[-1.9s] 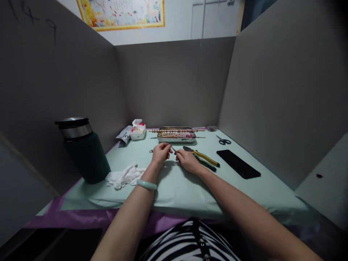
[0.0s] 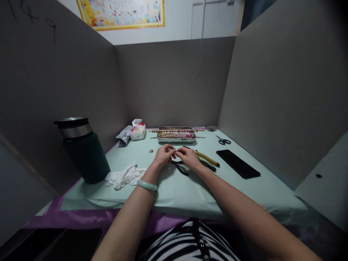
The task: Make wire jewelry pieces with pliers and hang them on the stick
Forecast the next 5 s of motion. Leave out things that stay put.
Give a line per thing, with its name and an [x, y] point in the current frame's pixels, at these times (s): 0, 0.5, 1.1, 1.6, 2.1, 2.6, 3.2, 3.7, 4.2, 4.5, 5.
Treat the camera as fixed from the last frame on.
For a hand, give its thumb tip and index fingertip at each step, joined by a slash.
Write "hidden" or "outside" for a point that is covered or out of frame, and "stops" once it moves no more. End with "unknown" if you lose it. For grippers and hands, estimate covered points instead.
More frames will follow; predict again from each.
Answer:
yellow-handled pliers: [203, 156] [203, 156] [203, 156] [203, 156] [203, 156] [203, 156] [203, 156] [203, 156] [216, 160] stops
green-handled pliers: [206, 164] [206, 164] [206, 164] [206, 164] [206, 164] [206, 164] [206, 164] [206, 164] [218, 167] [205, 159] hidden
thin wire jewelry piece: [175, 150] [182, 147] [178, 149] [180, 150] [180, 150] [179, 150] [177, 148] [171, 149] stops
left hand: [175, 150]/[175, 151] [172, 145]/[170, 143] [179, 149]/[181, 152] [179, 152]/[180, 154] [178, 152]/[179, 153] [177, 152]/[178, 152] [175, 150]/[175, 150] [172, 149]/[172, 149] stops
right hand: [177, 152]/[175, 155] [182, 148]/[182, 149] [178, 151]/[179, 153] [181, 149]/[181, 150] [181, 149]/[181, 150] [180, 149]/[180, 150] [179, 147]/[178, 148] [192, 153]/[189, 151] [196, 153]/[195, 149] [196, 154]/[195, 150] [177, 144]/[176, 137]

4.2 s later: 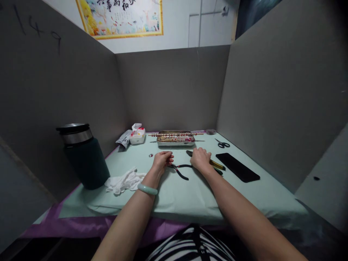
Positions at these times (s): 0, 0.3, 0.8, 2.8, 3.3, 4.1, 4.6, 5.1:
green-handled pliers: [216, 170] [204, 163] hidden hidden hidden hidden hidden [221, 171]
right hand: [196, 156]/[195, 153] [195, 158]/[194, 154] [176, 148]/[176, 141] unknown

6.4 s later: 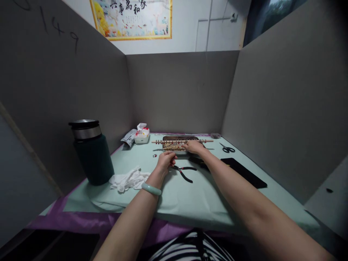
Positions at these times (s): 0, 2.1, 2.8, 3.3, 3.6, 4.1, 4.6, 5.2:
thin wire jewelry piece: [175, 154] [178, 157] [180, 158] [173, 152] [162, 144] [174, 150] stops
left hand: [176, 154]/[176, 155] [179, 157]/[179, 158] [181, 159]/[181, 161] [173, 153]/[173, 153] [164, 143]/[163, 144] [175, 150]/[173, 150] [175, 148]/[176, 150] [174, 149]/[173, 150]
right hand: [182, 146]/[186, 148] [190, 140]/[189, 142] [190, 140]/[190, 142] [190, 141]/[191, 141] [190, 142]/[189, 141] [173, 150]/[174, 155] stops

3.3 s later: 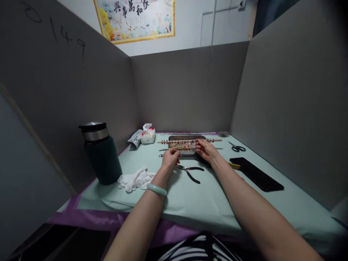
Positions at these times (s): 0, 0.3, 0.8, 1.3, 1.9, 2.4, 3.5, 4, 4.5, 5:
thin wire jewelry piece: [179, 152] [167, 144] [179, 149] [180, 148] [179, 149] [181, 149] [184, 146] [184, 148] stops
left hand: [179, 152]/[179, 153] [170, 143]/[168, 144] [181, 150]/[179, 149] [181, 148]/[182, 150] [180, 149]/[179, 149] [181, 148]/[180, 150] [169, 150]/[169, 145] [174, 156]/[175, 151] stops
right hand: [196, 140]/[197, 140] [196, 141]/[195, 140] [179, 150]/[180, 155] [180, 150]/[181, 153] [180, 151]/[181, 153] [180, 150]/[182, 153] [185, 147]/[190, 150] stops

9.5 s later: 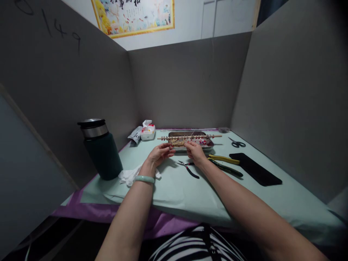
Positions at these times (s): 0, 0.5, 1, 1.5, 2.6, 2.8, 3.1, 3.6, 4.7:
thin wire jewelry piece: [183, 145] [183, 145] [183, 144] [183, 144] [184, 144] [185, 144] [184, 143] [182, 147] [185, 154]
left hand: [171, 149]/[171, 145] [170, 148]/[171, 145] [168, 146]/[167, 142] [164, 146]/[163, 144] [158, 151]/[157, 148] [163, 147]/[164, 146] [185, 143]/[187, 143] [183, 147]/[183, 148] [188, 153]/[186, 154]
right hand: [184, 144]/[188, 146] [184, 143]/[189, 147] [184, 144]/[189, 147] [183, 144]/[189, 147] [183, 144]/[189, 147] [184, 143]/[189, 146] [184, 143]/[187, 146] [181, 147]/[183, 150] [213, 135]/[200, 134]

